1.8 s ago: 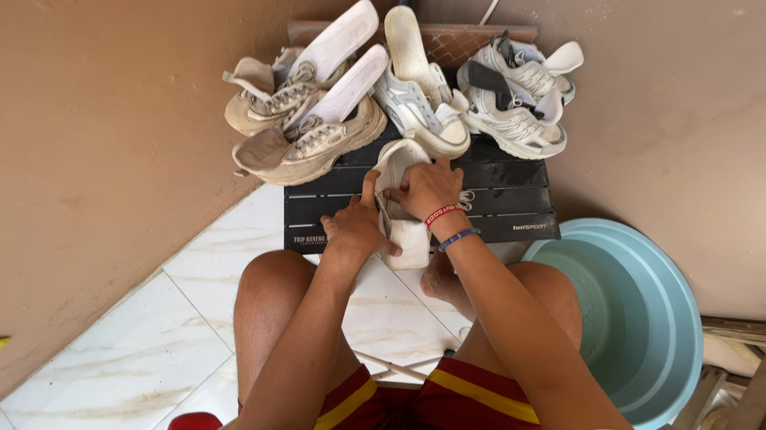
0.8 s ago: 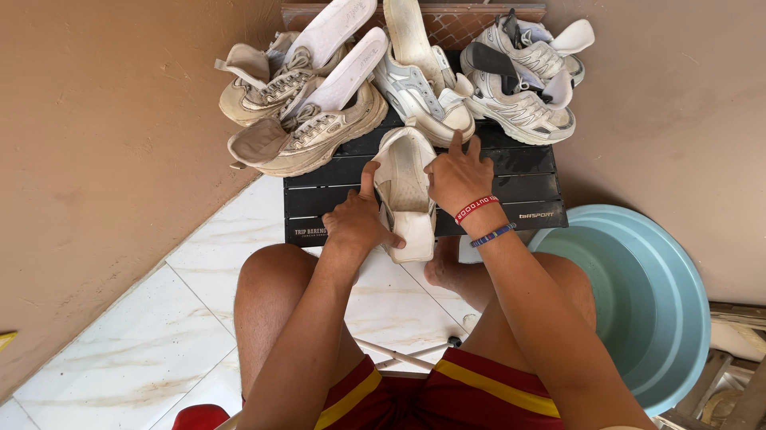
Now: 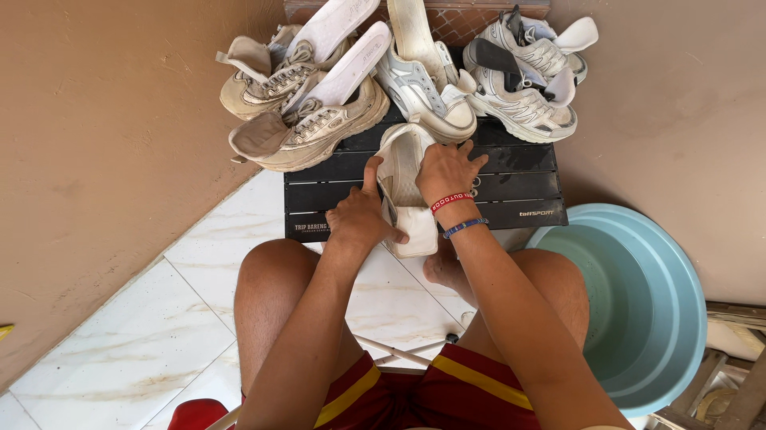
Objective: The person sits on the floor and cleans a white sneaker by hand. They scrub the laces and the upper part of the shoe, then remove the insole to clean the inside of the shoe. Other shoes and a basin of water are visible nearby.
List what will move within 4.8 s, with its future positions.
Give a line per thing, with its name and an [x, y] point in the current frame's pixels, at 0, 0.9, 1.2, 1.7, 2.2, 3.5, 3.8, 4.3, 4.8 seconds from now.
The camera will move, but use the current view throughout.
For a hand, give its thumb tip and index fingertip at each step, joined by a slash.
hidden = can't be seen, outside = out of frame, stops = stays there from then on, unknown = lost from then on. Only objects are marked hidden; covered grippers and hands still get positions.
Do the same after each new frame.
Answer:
left hand: [404, 243]/[376, 158] [378, 178]/[376, 155] [374, 179]/[370, 165] [376, 180]/[376, 167] [375, 181]/[376, 168] [378, 176]/[377, 171] [378, 176]/[378, 172] [383, 167]/[375, 160] [379, 170]/[379, 163]
right hand: [429, 168]/[433, 166] [393, 175]/[400, 174] [392, 178]/[404, 170] [394, 179]/[396, 182] [394, 179]/[400, 182] [391, 173]/[397, 169] [391, 168]/[393, 168] [394, 168]/[403, 164] [391, 176]/[395, 177]

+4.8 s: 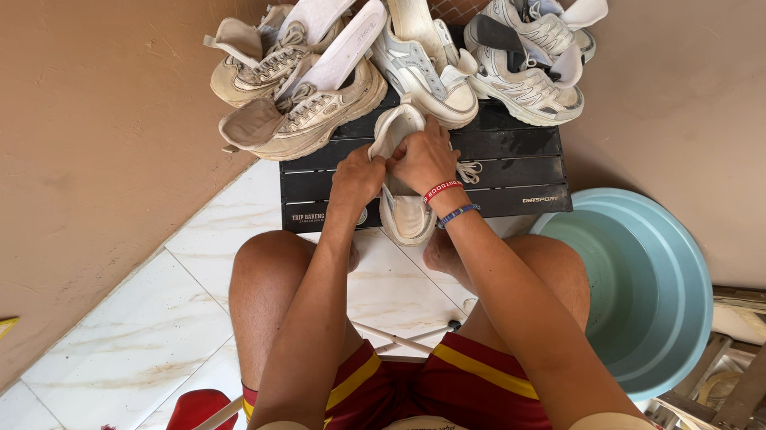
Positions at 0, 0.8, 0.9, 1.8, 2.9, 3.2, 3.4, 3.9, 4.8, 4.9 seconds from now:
white sneaker with grey trim: [402, 178] [404, 177] [404, 177] [406, 180] [412, 182] [412, 183] [413, 183] stops
cream insole: hidden hidden hidden [405, 141] [414, 161] [413, 162] [415, 160] [414, 150] [433, 114] [440, 107]
left hand: [376, 158]/[377, 150] [378, 159]/[374, 151] [380, 160]/[376, 152] [398, 150]/[395, 152] [400, 155]/[392, 163] [405, 149]/[395, 159] [403, 153]/[395, 154] [403, 135]/[398, 134] [423, 142]/[417, 99] [425, 137]/[422, 99]
right hand: [388, 164]/[393, 165] [390, 162]/[398, 167] [393, 160]/[400, 166] [401, 164]/[408, 168] [434, 150]/[426, 141] [431, 149]/[425, 141] [436, 140]/[425, 129] [429, 143]/[424, 125] [438, 120]/[438, 118] [443, 115]/[443, 109]

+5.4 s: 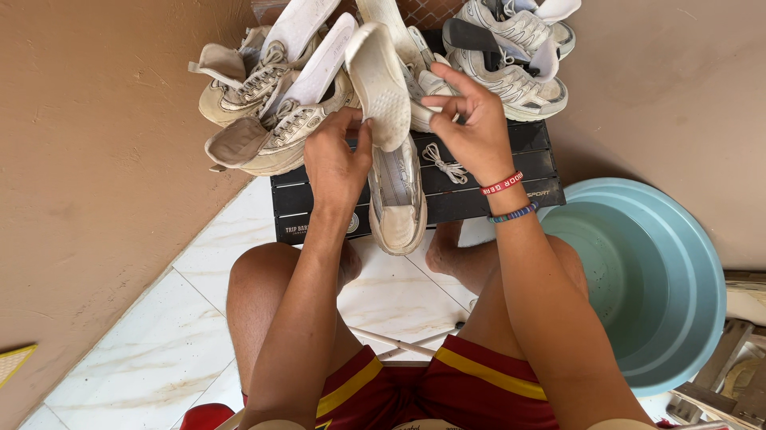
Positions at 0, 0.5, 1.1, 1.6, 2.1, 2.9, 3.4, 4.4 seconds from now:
cream insole: [378, 87] [365, 83] [329, 75] [318, 73] [311, 74] [442, 52] [393, 96] [392, 136]
left hand: [366, 124]/[363, 121] [361, 118]/[364, 120] [350, 122]/[344, 105] [335, 112]/[326, 95] [337, 105]/[327, 85] [376, 162]/[365, 138] [364, 163]/[368, 160] [369, 153]/[373, 144]
right hand: [433, 118]/[431, 67] [412, 124]/[421, 82] [363, 148]/[368, 87] [382, 129]/[400, 91] [408, 104]/[418, 75] [433, 86]/[436, 82] [400, 127]/[399, 114] [413, 153]/[419, 155]

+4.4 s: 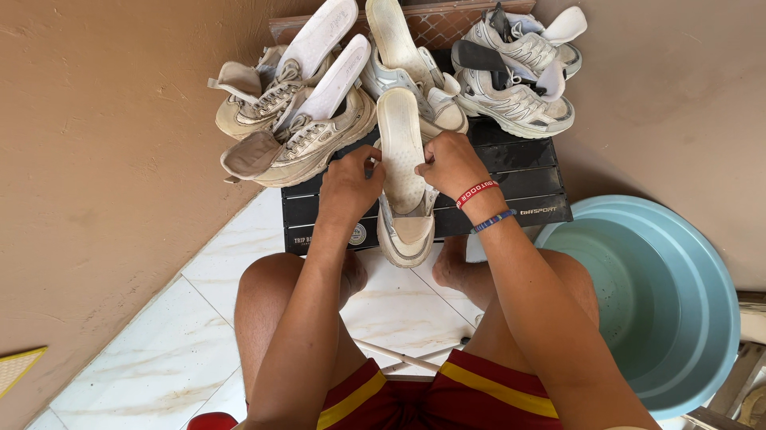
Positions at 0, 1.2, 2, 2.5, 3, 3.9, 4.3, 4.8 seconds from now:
white sneaker with grey trim: [405, 205] [404, 203] [405, 200] [405, 202] [403, 201] [405, 200] [406, 202] [463, 192]
cream insole: [401, 152] [404, 158] [405, 162] [408, 162] [404, 159] [404, 159] [404, 159] [466, 135]
bundled white shoelace: [459, 179] [459, 179] [442, 134] [426, 143] [398, 186] [398, 186] [398, 186] [452, 168]
left hand: [379, 168]/[382, 159] [388, 169]/[378, 132] [391, 142]/[386, 132] [392, 147]/[391, 133] [367, 143]/[372, 123] [395, 181]/[376, 165] [394, 187]/[377, 174] [403, 143]/[392, 140]
right hand: [422, 168]/[427, 170] [425, 146]/[439, 147] [438, 141]/[445, 134] [426, 158]/[431, 145] [410, 160]/[416, 155] [427, 190]/[430, 162] [420, 187]/[431, 199] [496, 169]/[489, 176]

